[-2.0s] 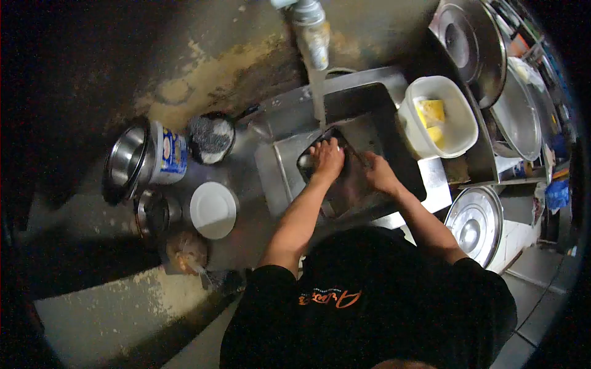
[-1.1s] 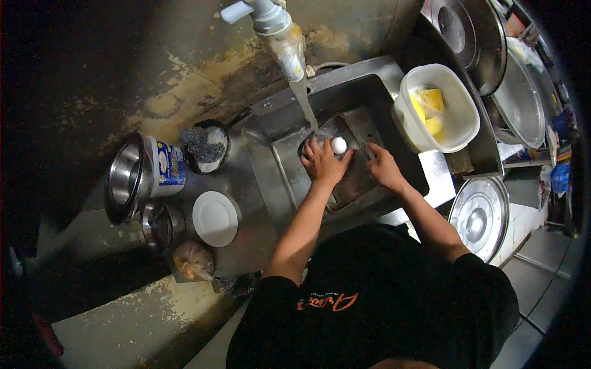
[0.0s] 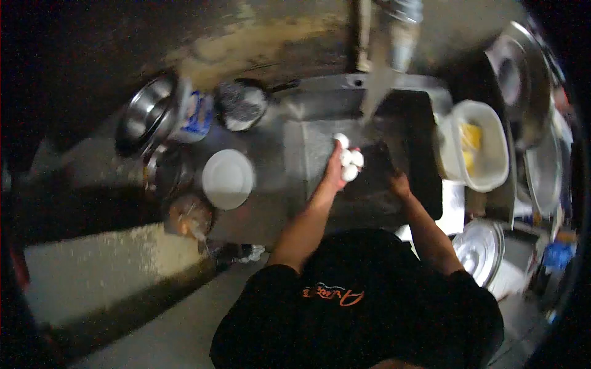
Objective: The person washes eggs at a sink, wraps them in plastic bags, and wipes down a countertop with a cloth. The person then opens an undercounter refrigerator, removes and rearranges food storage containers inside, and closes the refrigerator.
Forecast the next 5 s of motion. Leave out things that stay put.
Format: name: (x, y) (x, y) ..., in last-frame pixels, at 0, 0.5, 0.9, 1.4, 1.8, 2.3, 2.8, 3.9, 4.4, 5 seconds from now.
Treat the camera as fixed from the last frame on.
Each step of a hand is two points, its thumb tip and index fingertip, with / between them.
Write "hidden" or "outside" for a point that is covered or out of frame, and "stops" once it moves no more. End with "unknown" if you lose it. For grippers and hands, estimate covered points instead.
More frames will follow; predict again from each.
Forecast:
small rectangular steel tray: (371, 173) (356, 177) stops
bunch of white eggs: (349, 160) (346, 142) (345, 142) (338, 149) (345, 140) (340, 148) (322, 189) (315, 199) (319, 210) (310, 214)
faucet cross handle: outside outside outside outside outside outside outside outside (414, 9) (414, 9)
round white plate: (228, 178) (228, 178) (228, 178) (228, 178) (228, 178) (228, 178) (228, 178) (228, 178) (226, 179) (295, 187)
left hand: (334, 141)/(349, 142) (335, 127)/(344, 125) (329, 127)/(343, 122) (328, 133)/(344, 136) (335, 124)/(351, 127) (326, 131)/(337, 132) (319, 177)/(324, 179) (304, 186)/(312, 186) (307, 191)/(316, 189) (302, 201)/(309, 191)
right hand: (387, 178)/(387, 171) (354, 137)/(350, 141) (357, 137)/(358, 139) (348, 154)/(347, 147) (354, 148)/(353, 141) (358, 131)/(357, 129) outside outside (247, 179)/(252, 175) (319, 206)/(329, 200)

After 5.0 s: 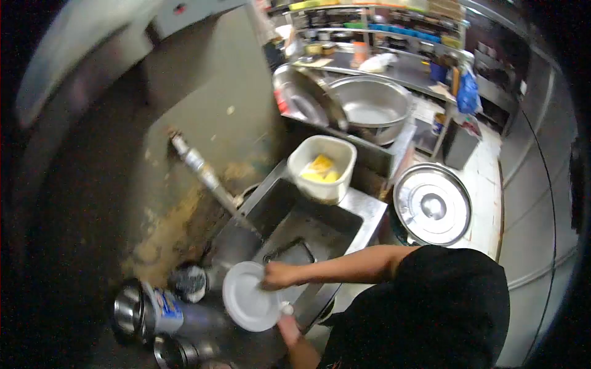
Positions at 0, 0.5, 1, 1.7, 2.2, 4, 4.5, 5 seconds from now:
bunch of white eggs: (286, 309) (361, 232) (429, 181) (460, 138) (446, 136) (437, 82) (425, 76) (433, 73)
round white plate: (251, 295) (503, 214) (525, 235) (529, 194) (482, 107) (423, 79) stops
left hand: (271, 305)/(272, 297) (355, 220)/(361, 221) (430, 166)/(429, 172) (460, 124)/(459, 130) (445, 123)/(444, 127) (437, 74)/(435, 78) (429, 77)/(426, 74) (435, 68)/(432, 68)
right hand: (267, 288)/(271, 281) (512, 220)/(509, 223) (533, 239)/(531, 243) (535, 197)/(533, 201) (489, 109)/(487, 111) (486, 107)/(488, 105) (489, 93)/(491, 98) (478, 80)/(477, 78)

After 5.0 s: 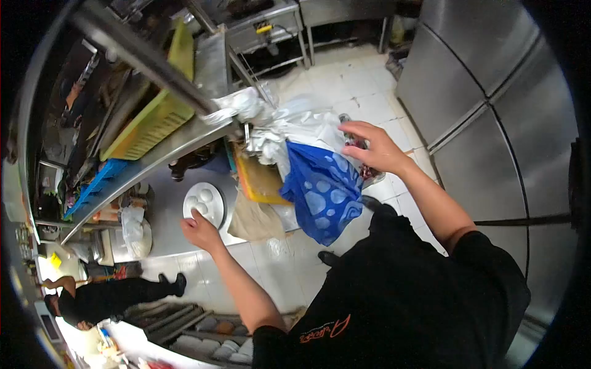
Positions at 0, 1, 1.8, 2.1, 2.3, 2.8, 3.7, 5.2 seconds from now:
blue patterned bag: (323, 192) (338, 201) (337, 190) (334, 190) (340, 185) (343, 189) (340, 187) (342, 195)
small clear plastic bag: hidden hidden (326, 177) (325, 178) (326, 180) (325, 187) (323, 198) (325, 177)
left hand: (196, 212)/(193, 219) (333, 206)/(336, 212) (335, 186)/(319, 193) (333, 199)/(327, 199) (342, 192)/(335, 191) (342, 182)/(343, 189) (336, 197)/(327, 186) (322, 190)/(316, 195)
right hand: (349, 151)/(341, 133) (368, 189)/(347, 181) (327, 161)/(317, 164) (336, 169)/(332, 172) (334, 170)/(325, 170) (343, 175)/(337, 174) (341, 187)/(337, 186) (322, 166)/(320, 165)

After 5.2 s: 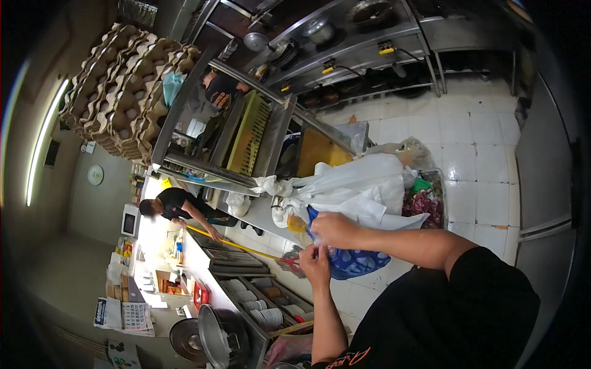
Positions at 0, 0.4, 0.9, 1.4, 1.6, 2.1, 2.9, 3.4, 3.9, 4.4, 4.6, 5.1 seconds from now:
blue patterned bag: (349, 256) (352, 255) (352, 248) (349, 247) (312, 238) stops
small clear plastic bag: (317, 242) (321, 245) (311, 192) (321, 154) (320, 199) (297, 279) (305, 279) (286, 300) (285, 326) (304, 330) (281, 300) (272, 260)
left hand: (324, 246)/(320, 247) (332, 242)/(315, 239) (340, 247)/(336, 251) (335, 248)/(331, 245) (294, 247)/(295, 245) (280, 287)/(285, 281) (294, 284)/(298, 283) (274, 308)/(278, 307) (275, 333)/(278, 332) (296, 337)/(299, 336) (272, 304)/(276, 303) (265, 261)/(269, 261)
right hand: (318, 234)/(320, 233) (314, 223)/(317, 222) (317, 144)/(314, 148) (356, 100)/(348, 107) (329, 139)/(322, 146) (317, 291)/(314, 286) (318, 276)/(302, 272) (267, 265)/(261, 258) (269, 269)/(262, 263) (275, 253)/(269, 252) (248, 232)/(244, 228) (273, 224)/(274, 213)

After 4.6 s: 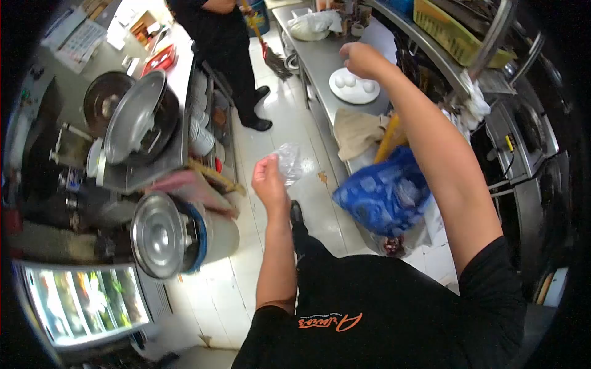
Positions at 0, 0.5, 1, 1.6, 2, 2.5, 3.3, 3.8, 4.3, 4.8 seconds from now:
bunch of white eggs: (354, 82) (354, 79) (340, 63) (354, 87) (351, 78) (350, 74) (353, 75) (346, 81) (348, 77) (346, 71)
small clear plastic bag: (287, 163) (291, 104) (334, 64) (343, 81) (340, 67) (347, 56) (344, 65) (351, 66) (348, 63) (343, 57)
left hand: (271, 157)/(275, 160) (283, 97)/(285, 100) (333, 55)/(337, 55) (345, 67)/(351, 67) (336, 58)/(340, 61) (346, 54)/(347, 56) (337, 62)/(334, 60) (346, 63)/(342, 68) (344, 56)/(338, 63) (339, 45)/(336, 48)
right hand: (346, 64)/(343, 55) (332, 81)/(343, 76) (341, 49)/(333, 52) (352, 81)/(357, 79) (344, 74)/(351, 69) (355, 57)/(353, 58) (346, 67)/(350, 69) (348, 60)/(354, 68) (346, 64)/(356, 70) (360, 73)/(363, 66)

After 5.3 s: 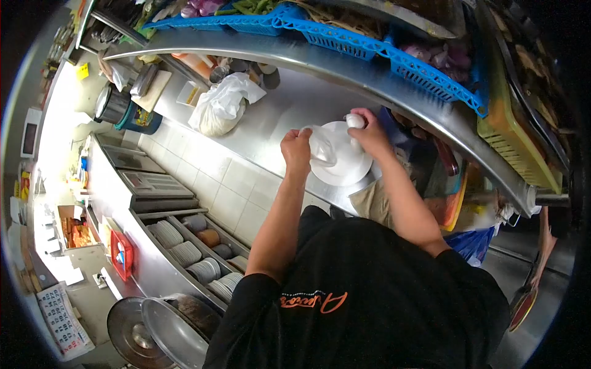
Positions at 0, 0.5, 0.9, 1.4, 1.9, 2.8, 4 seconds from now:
bunch of white eggs: (325, 148) (321, 148) (319, 155) (289, 156) (150, 225) (116, 202) (73, 148)
small clear plastic bag: (320, 146) (322, 143) (322, 147) (286, 145) (147, 222) (114, 201) (73, 148)
left hand: (310, 130)/(309, 135) (311, 130)/(308, 136) (310, 131)/(305, 132) (269, 137)/(265, 140) (154, 225)/(144, 214) (112, 196)/(113, 193) (75, 149)/(76, 148)
right hand: (347, 130)/(351, 113) (337, 128)/(335, 130) (338, 141)/(342, 124) (299, 158)/(306, 152) (146, 216)/(149, 211) (107, 195)/(111, 192) (75, 147)/(73, 147)

